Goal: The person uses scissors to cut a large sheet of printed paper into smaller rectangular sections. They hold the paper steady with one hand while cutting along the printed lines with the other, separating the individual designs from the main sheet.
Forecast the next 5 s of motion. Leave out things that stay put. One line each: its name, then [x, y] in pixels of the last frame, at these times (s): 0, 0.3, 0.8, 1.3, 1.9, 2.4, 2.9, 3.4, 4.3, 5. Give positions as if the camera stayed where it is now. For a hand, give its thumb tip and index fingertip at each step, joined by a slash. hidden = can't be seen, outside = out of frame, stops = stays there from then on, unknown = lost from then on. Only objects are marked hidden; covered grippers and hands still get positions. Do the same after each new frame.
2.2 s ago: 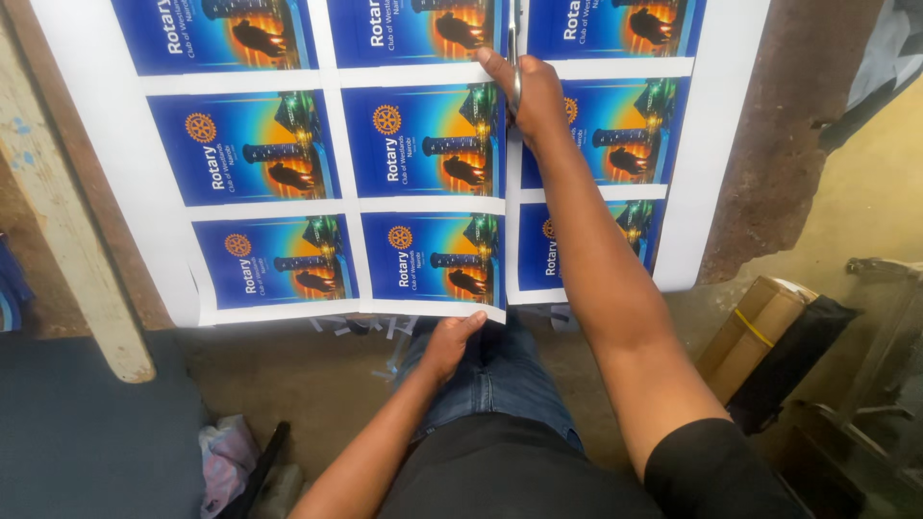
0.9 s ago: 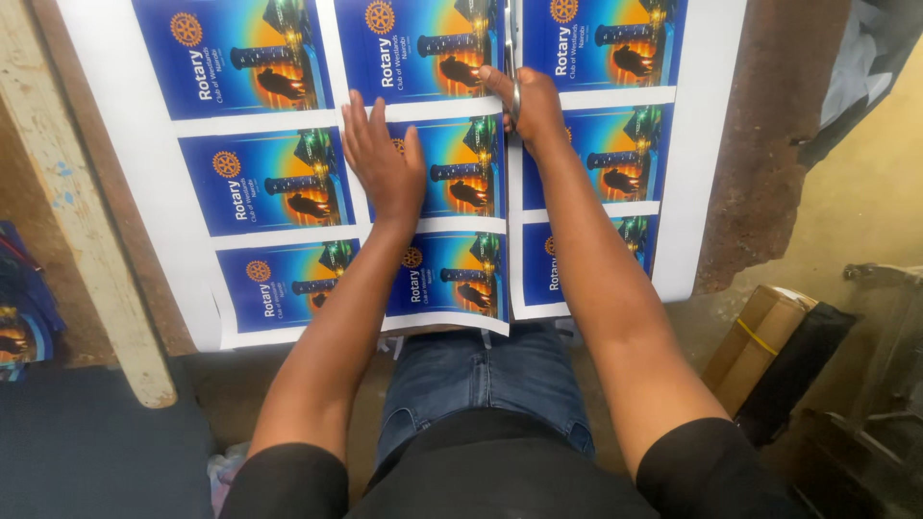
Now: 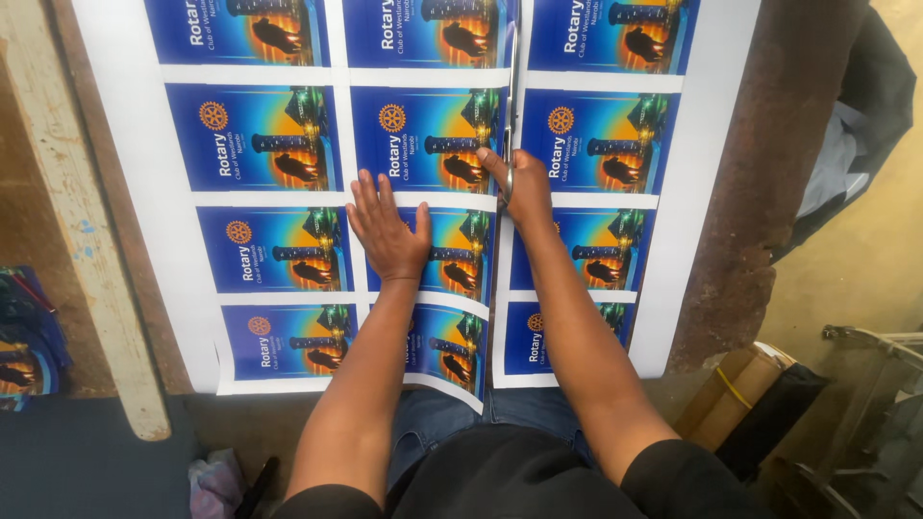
large metal scissors: [509, 133] [509, 132] [513, 107] [515, 81] [517, 51] [520, 23] [517, 8] [519, 3] [516, 150] [468, 392]
large sheet printed with blue Rotary designs: [425, 159] [427, 160] [428, 160] [428, 159] [427, 158] [427, 157] [426, 157] [429, 156] [428, 161] [416, 274]
left hand: [423, 203]/[383, 174] [422, 206]/[382, 176] [422, 205]/[383, 176] [423, 207]/[383, 176] [422, 206]/[383, 176] [422, 204]/[381, 176] [421, 205]/[380, 176] [422, 205]/[380, 176] [422, 202]/[380, 173] [340, 317]/[350, 315]
right hand: [482, 150]/[504, 178] [481, 151]/[499, 179] [482, 123]/[500, 154] [486, 96]/[505, 129] [486, 69]/[504, 103] [487, 39]/[511, 72] [487, 20]/[513, 53] [487, 14]/[512, 49] [492, 193]/[507, 218] [443, 426]/[446, 436]

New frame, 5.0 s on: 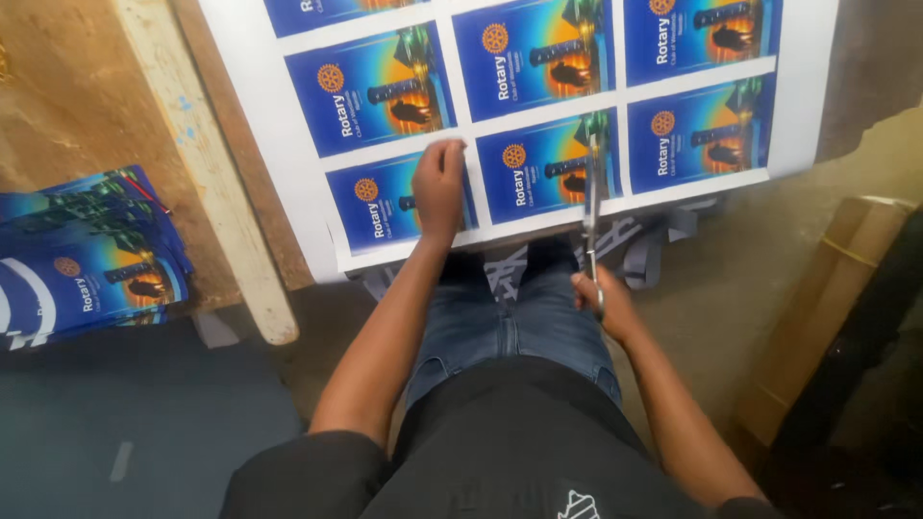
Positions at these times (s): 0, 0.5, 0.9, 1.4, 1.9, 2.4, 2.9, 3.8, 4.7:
large metal scissors: [593, 231] [534, 315] [497, 286] [482, 229] [477, 217] [478, 216] [476, 216] [473, 198] [469, 161]
large sheet printed with blue Rotary designs: [531, 65] [540, 139] [542, 155] [543, 155] [536, 152] [536, 149] [537, 146] [534, 144] [529, 140]
left hand: [456, 142]/[462, 145] [454, 238]/[464, 243] [453, 237]/[454, 244] [452, 239]/[456, 247] [454, 239]/[461, 252] [456, 238]/[465, 251] [446, 241]/[454, 256] [453, 246]/[462, 258] [449, 246]/[457, 268]
right hand: [573, 272]/[577, 286] [543, 360]/[550, 365] [498, 330]/[505, 335] [466, 256]/[479, 267] [455, 242]/[479, 264] [456, 245]/[482, 264] [458, 252]/[478, 263] [474, 229]/[472, 243] [466, 189]/[465, 200]

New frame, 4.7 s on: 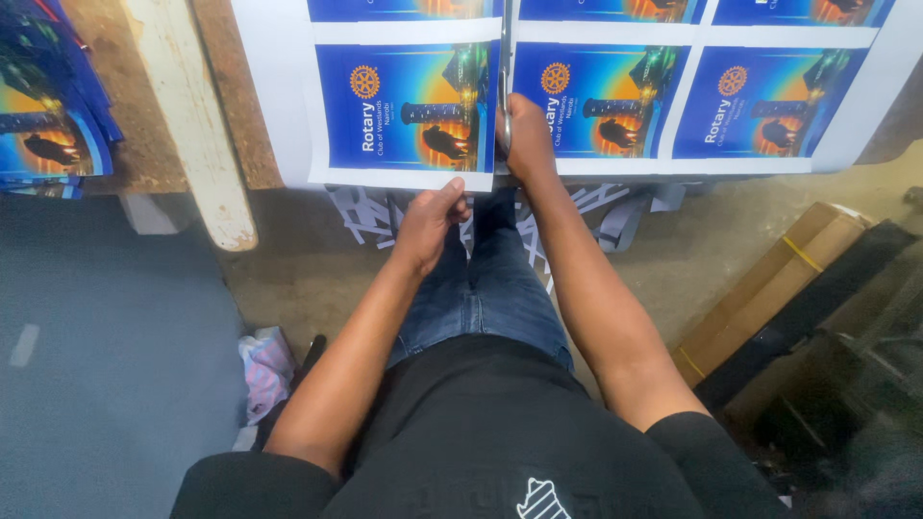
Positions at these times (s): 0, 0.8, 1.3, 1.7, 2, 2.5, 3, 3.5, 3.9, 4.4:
large metal scissors: [508, 75] [508, 46] [505, 30] [505, 13] outside outside outside outside outside outside
large sheet printed with blue Rotary designs: [594, 65] [596, 50] [595, 43] [600, 30] [601, 24] [605, 12] [599, 8] outside outside outside
left hand: [463, 176]/[467, 205] [457, 181]/[465, 203] [455, 183]/[462, 206] [456, 183]/[463, 208] [454, 184]/[462, 205] [453, 181]/[461, 201] [449, 180]/[458, 197] [464, 81]/[449, 46] [516, 93]/[505, 49] [514, 94]/[517, 44]
right hand: [496, 110]/[492, 125] [493, 74]/[495, 98] [492, 50]/[503, 76] [494, 45]/[506, 70] [494, 17]/[510, 43] outside/[505, 12] outside outside/[495, 8] outside outside

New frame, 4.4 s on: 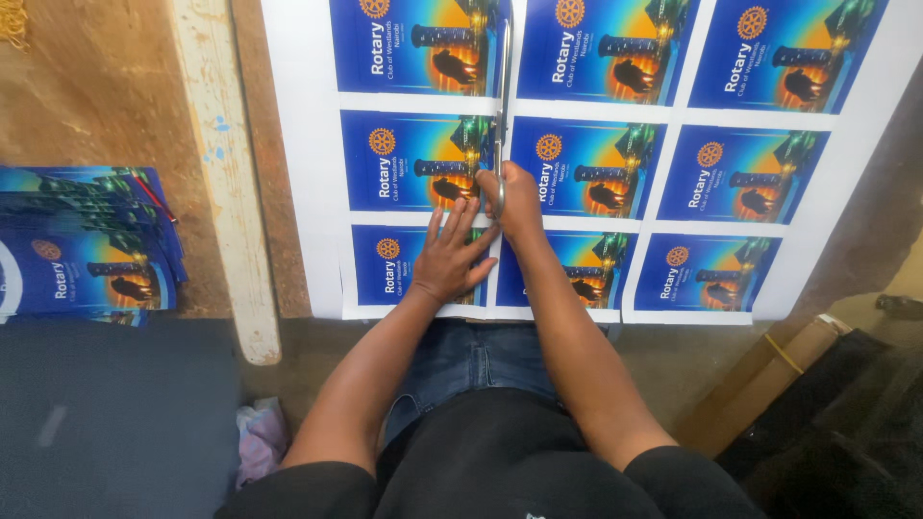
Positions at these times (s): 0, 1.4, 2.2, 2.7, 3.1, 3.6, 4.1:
large metal scissors: [500, 137] [506, 67] [508, 37] [516, 10] [515, 6] outside outside
large sheet printed with blue Rotary designs: [584, 123] [591, 108] [589, 102] [590, 101] [589, 99] [595, 104] [600, 94]
right hand: [479, 172]/[489, 190] [485, 105]/[491, 119] [487, 80]/[495, 94] [493, 46]/[503, 59] [494, 45]/[501, 59] [497, 20]/[505, 33] outside/[506, 2]

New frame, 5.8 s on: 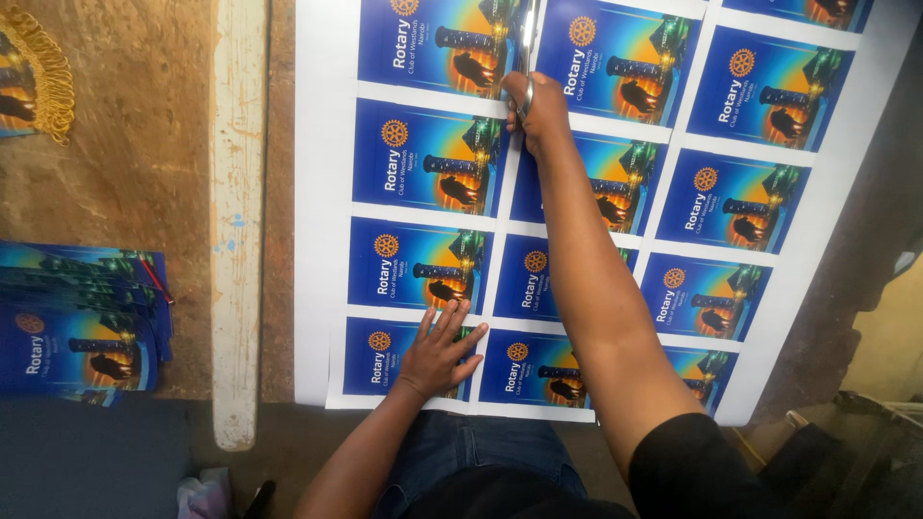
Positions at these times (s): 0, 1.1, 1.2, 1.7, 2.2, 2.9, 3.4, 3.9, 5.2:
large metal scissors: [528, 55] [533, 54] [533, 82] [592, 353] [616, 303] [585, 339] stops
large sheet printed with blue Rotary designs: [584, 190] [585, 196] [588, 201] [595, 228] [580, 259] [483, 391] stops
long whitish wooden plank: [236, 216] [236, 216] [236, 216] [236, 216] [236, 216] [236, 216] [236, 216] [236, 216] [283, 264]
red pen: [157, 280] [157, 280] [157, 280] [157, 280] [157, 280] [157, 280] [161, 255] [276, 359] [298, 486]
left hand: [481, 357]/[487, 324] [482, 357]/[488, 324] [483, 357]/[489, 324] [487, 354]/[494, 323] [484, 352]/[491, 322] [207, 344]/[170, 326] [193, 242]/[165, 248] [295, 337]/[293, 333] [279, 362]/[229, 327]
right hand: [506, 82]/[512, 91] [511, 75]/[517, 79] [516, 109]/[514, 110] [562, 376]/[575, 385] [579, 341]/[601, 342] [429, 389]/[436, 377] [339, 424]/[349, 413] [316, 431]/[329, 393] [280, 500]/[292, 465]

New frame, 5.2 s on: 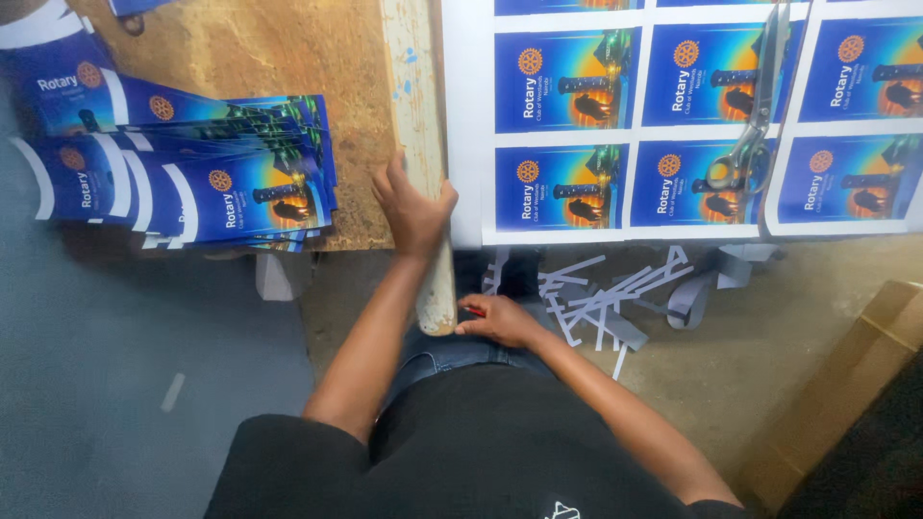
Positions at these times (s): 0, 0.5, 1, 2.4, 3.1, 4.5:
long whitish wooden plank: [418, 123] [449, 101] [454, 112] [455, 81] [454, 85] [460, 101]
red pen: [473, 310] [484, 293] [485, 259] [486, 259] [487, 261] [490, 280]
left hand: [445, 186]/[400, 149] [474, 167]/[437, 133] [482, 135]/[447, 106] [480, 101]/[450, 69] [479, 104]/[460, 74] [468, 72]/[459, 78]
right hand: [455, 330]/[455, 307] [463, 298]/[460, 283] [471, 260]/[465, 261] [476, 257]/[475, 268] [475, 259]/[473, 268] [491, 292]/[496, 294]

